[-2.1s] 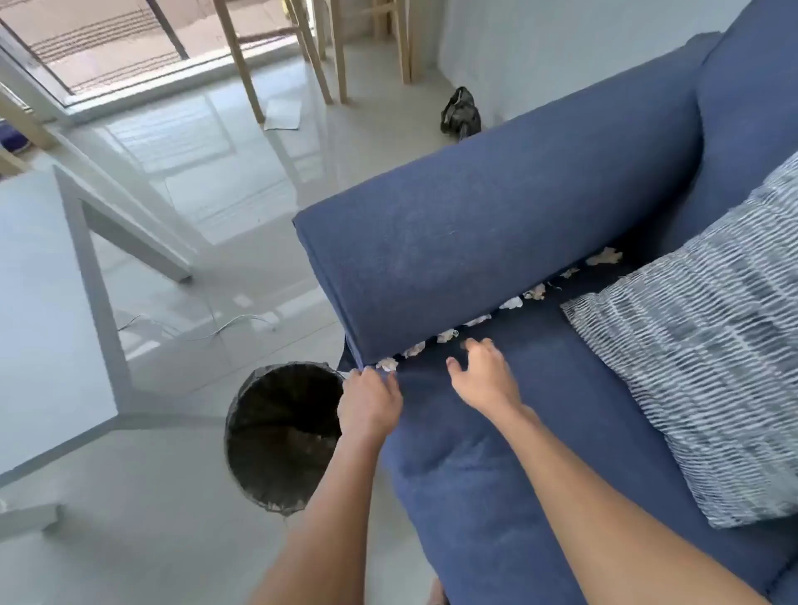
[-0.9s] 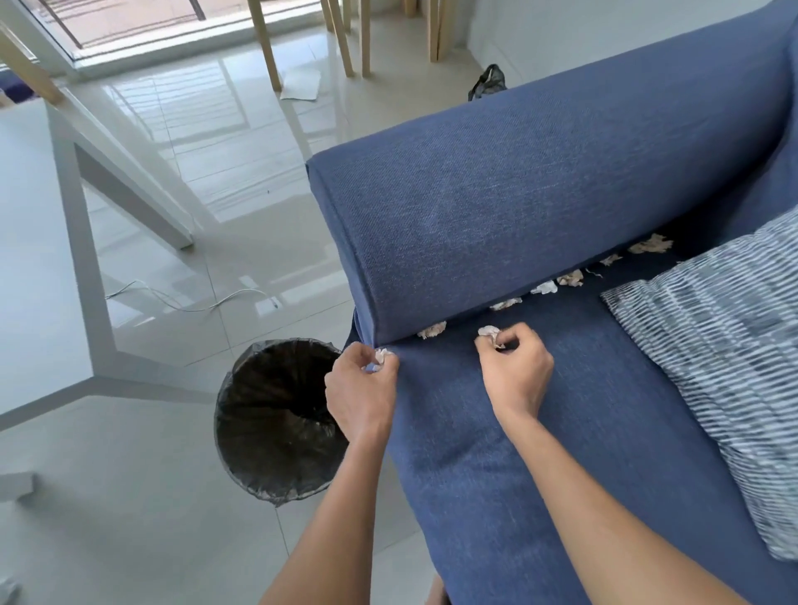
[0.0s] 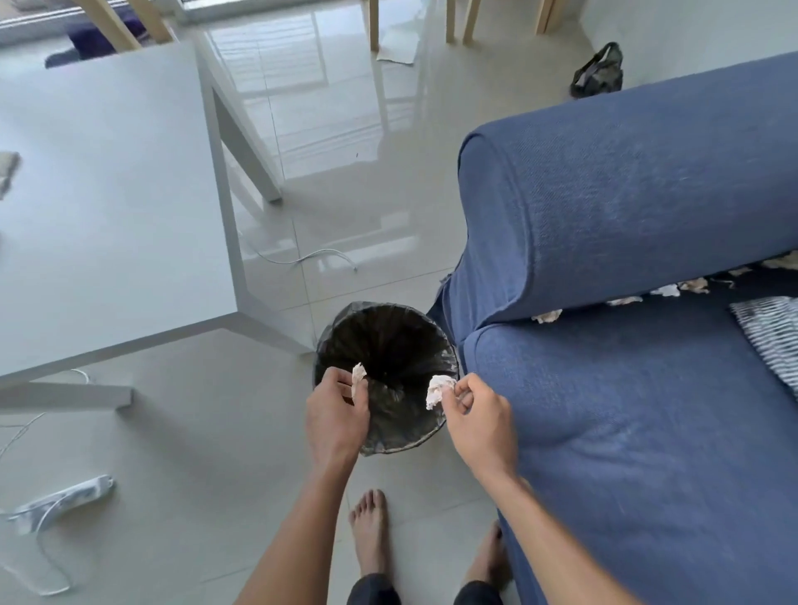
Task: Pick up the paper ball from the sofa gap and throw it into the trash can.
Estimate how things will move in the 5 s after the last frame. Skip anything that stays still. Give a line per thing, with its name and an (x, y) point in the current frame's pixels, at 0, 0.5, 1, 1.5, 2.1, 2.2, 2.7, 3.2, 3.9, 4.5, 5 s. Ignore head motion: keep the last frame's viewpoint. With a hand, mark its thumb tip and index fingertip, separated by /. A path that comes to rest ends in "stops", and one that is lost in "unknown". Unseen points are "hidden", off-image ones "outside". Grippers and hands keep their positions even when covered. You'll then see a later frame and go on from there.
small crumpled paper ball: (358, 373) (376, 384) (388, 390) stops
small crumpled paper ball: (439, 389) (444, 386) (432, 385) (387, 365) stops
small crumpled paper ball: (547, 316) (547, 316) (547, 316) (547, 316) (547, 316) (547, 316) (547, 316) (534, 316) (490, 333) (382, 394) (355, 389)
small crumpled paper ball: (625, 299) (625, 299) (625, 299) (625, 299) (625, 299) (625, 299) (625, 299) (616, 299) (605, 324) (491, 358) (443, 374)
left hand: (361, 377)/(355, 387) (365, 377)/(353, 381) (340, 375)/(332, 375) (337, 381)/(326, 378) (499, 357)/(483, 348) (527, 356)/(508, 345) (560, 331)/(538, 335) (558, 306)/(536, 323) (517, 330)/(516, 341) (381, 401)/(375, 414) (334, 392)/(332, 404)
right hand: (447, 387)/(458, 405) (441, 380)/(445, 395) (417, 379)/(423, 387) (422, 376)/(419, 384) (642, 367)/(641, 370) (651, 360)/(653, 361) (630, 321)/(647, 314) (617, 302)/(632, 307) (608, 330)/(618, 325) (491, 362)/(499, 374) (427, 379)/(436, 385)

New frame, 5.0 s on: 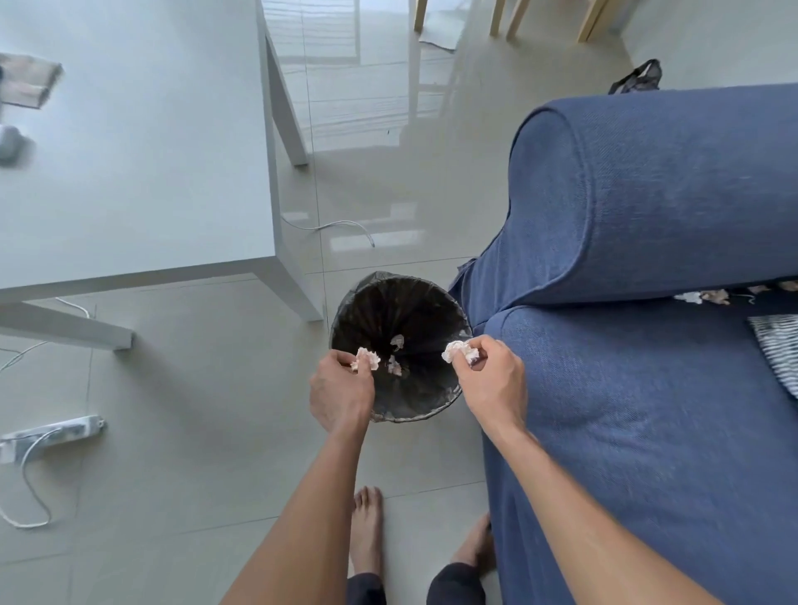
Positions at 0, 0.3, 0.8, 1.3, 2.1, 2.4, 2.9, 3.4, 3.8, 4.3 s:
small crumpled paper ball: (459, 352) (451, 355) (443, 362) (409, 359) stops
left hand: (361, 349)/(356, 361) (340, 350)/(336, 355) (341, 347)/(342, 356) (361, 339)/(355, 346) (647, 335)/(631, 315) (692, 317)/(675, 301) (713, 296)/(671, 306) (703, 294)/(668, 306) (703, 293)/(672, 305) (697, 291)/(676, 300)
right hand: (457, 347)/(463, 354) (446, 348)/(453, 356) (434, 359)/(443, 352) (482, 344)/(482, 340) (739, 352)/(743, 335) (740, 318)/(740, 323) (749, 306)/(742, 303) (715, 299)/(725, 299) (727, 300)/(738, 297) (717, 297)/(716, 299)

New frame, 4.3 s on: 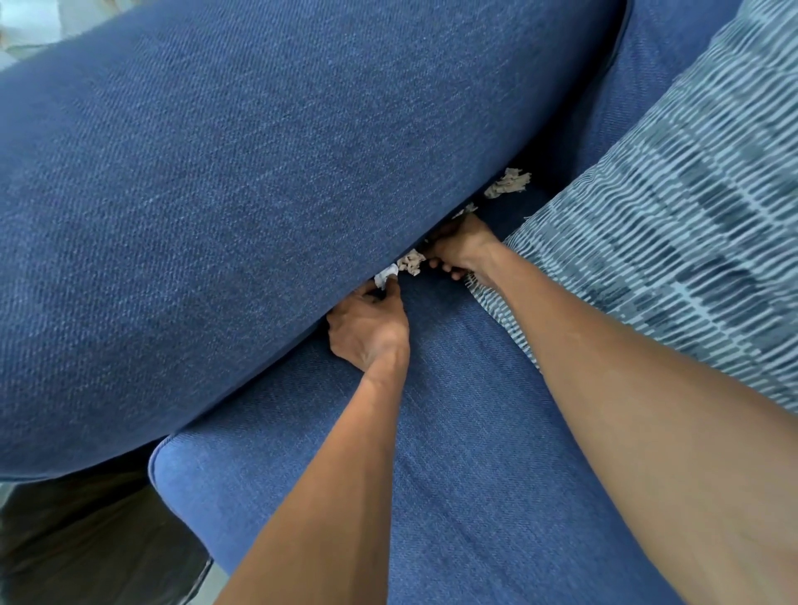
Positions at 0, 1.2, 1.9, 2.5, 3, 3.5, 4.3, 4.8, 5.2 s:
white crumpled paper ball: (385, 276) (332, 342) (167, 460) (110, 513) (160, 494) stops
ragged beige paper ball: (411, 262) (413, 290) (299, 412) (188, 482) (215, 459) (204, 499) stops
left hand: (389, 269)/(380, 286) (313, 406)/(307, 414) outside outside outside outside (223, 525)/(199, 477) (410, 318)/(394, 289) (458, 254)/(445, 260)
right hand: (425, 252)/(427, 253) (445, 298)/(420, 293) (244, 506)/(222, 496) outside outside outside (351, 415)/(366, 361) (495, 235)/(504, 213) (499, 203)/(515, 177)

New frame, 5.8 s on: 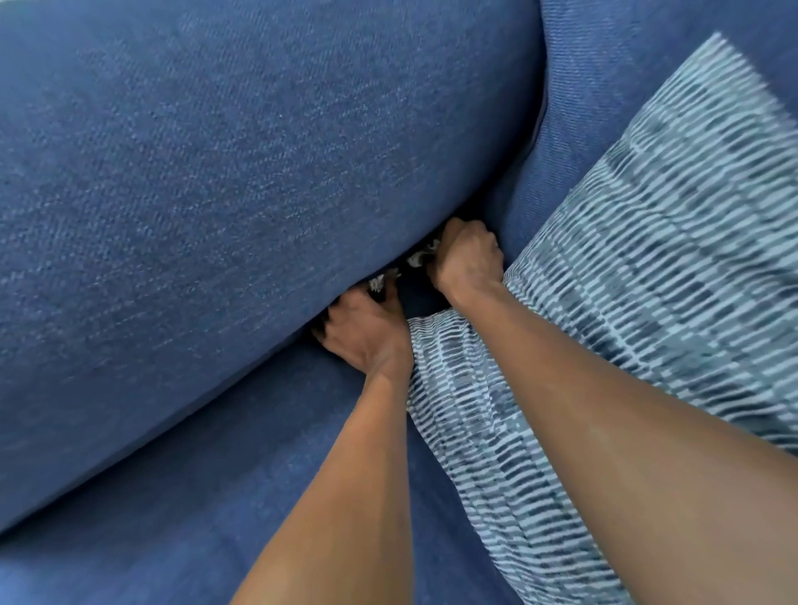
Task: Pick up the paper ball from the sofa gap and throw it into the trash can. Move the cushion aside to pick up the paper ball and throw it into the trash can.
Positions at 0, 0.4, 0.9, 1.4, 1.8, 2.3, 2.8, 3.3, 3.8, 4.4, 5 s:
small crumpled paper ball: (380, 281) (382, 286) (302, 380) outside outside outside outside outside hidden hidden hidden
large beige paper ball: (424, 254) (427, 256) (386, 300) (183, 540) outside outside outside outside outside hidden hidden
striped cushion: (667, 287) (667, 287) (667, 287) (667, 287) (667, 287) (667, 287) (667, 287) (667, 287) (667, 287) (667, 287) (601, 373)
left hand: (385, 277)/(357, 295) (375, 287)/(365, 294) (301, 376)/(294, 379) outside outside outside outside outside outside (489, 540)/(440, 378) (670, 378)/(566, 316)
right hand: (449, 245)/(458, 234) (459, 246)/(458, 241) (390, 314)/(399, 298) (203, 539)/(182, 538) outside outside outside outside outside outside (772, 559)/outside

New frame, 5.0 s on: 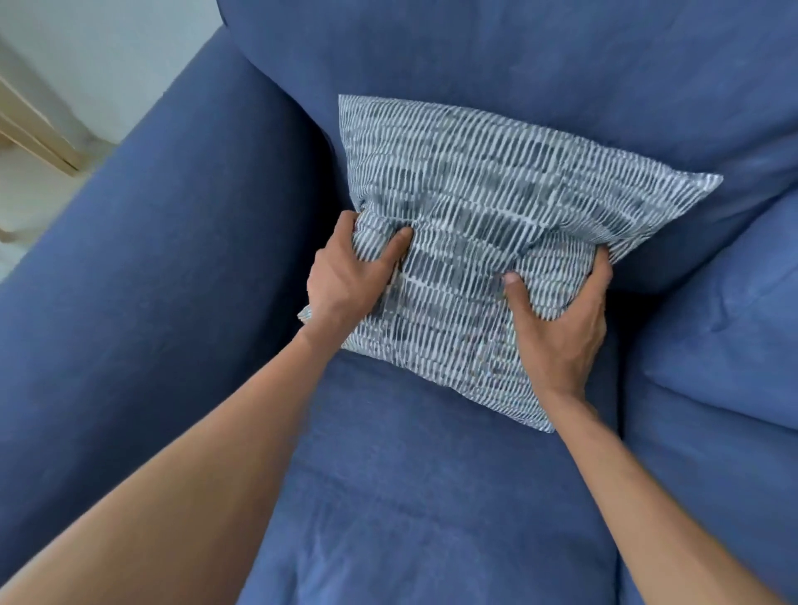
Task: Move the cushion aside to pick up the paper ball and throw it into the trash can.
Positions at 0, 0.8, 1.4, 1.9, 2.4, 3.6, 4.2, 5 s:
striped cushion: (480, 250) (409, 470) (420, 446) stops
white crumpled paper ball: hidden (457, 264) (457, 264) (457, 264) (457, 265) (269, 401) outside outside
small crumpled paper ball: hidden (585, 293) (585, 293) (585, 293) (578, 290) (397, 315) outside outside
left hand: (411, 226)/(374, 229) (351, 413)/(313, 413) (384, 354)/(372, 327) (460, 277)/(436, 268) (462, 260)/(455, 269) (269, 398)/(262, 406) outside outside
right hand: (514, 275)/(598, 248) (472, 467)/(535, 437) (527, 384)/(577, 363) (574, 301)/(600, 304) (577, 284)/(585, 288) (385, 335)/(376, 315) outside outside

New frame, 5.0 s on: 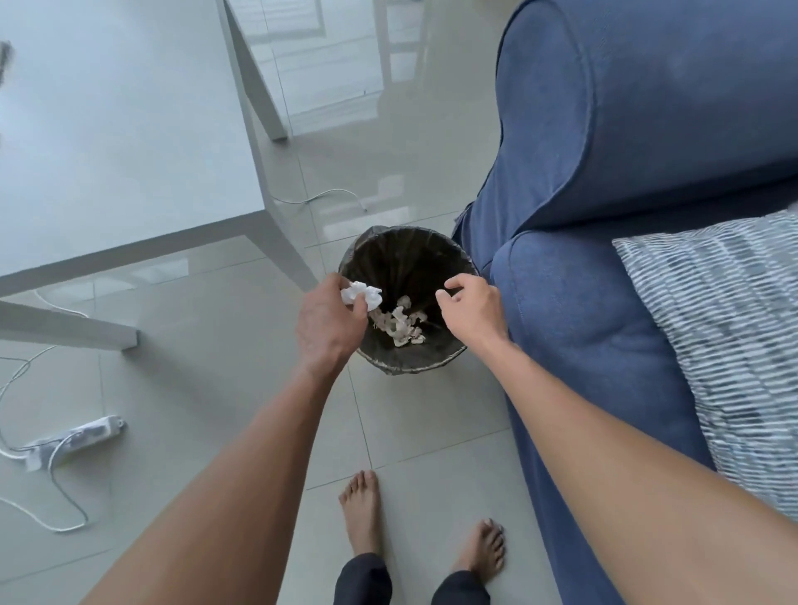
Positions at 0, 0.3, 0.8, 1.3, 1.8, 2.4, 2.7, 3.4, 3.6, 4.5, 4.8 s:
white crumpled paper ball: (362, 294) (380, 290) (412, 308) hidden hidden hidden hidden hidden hidden hidden hidden
small crumpled paper ball: outside outside outside outside outside outside outside outside outside (714, 211) (502, 253)
large cream paper ball: outside outside outside outside outside outside outside outside outside outside (669, 248)
left hand: (359, 291)/(348, 285) (376, 290)/(371, 284) (414, 276)/(397, 257) (717, 270)/(690, 204) outside outside outside outside outside (727, 198)/(672, 234) (513, 243)/(479, 274)
right hand: (441, 286)/(447, 280) (463, 293)/(463, 291) (525, 265)/(533, 251) outside outside outside outside outside outside outside (663, 250)/(666, 256)

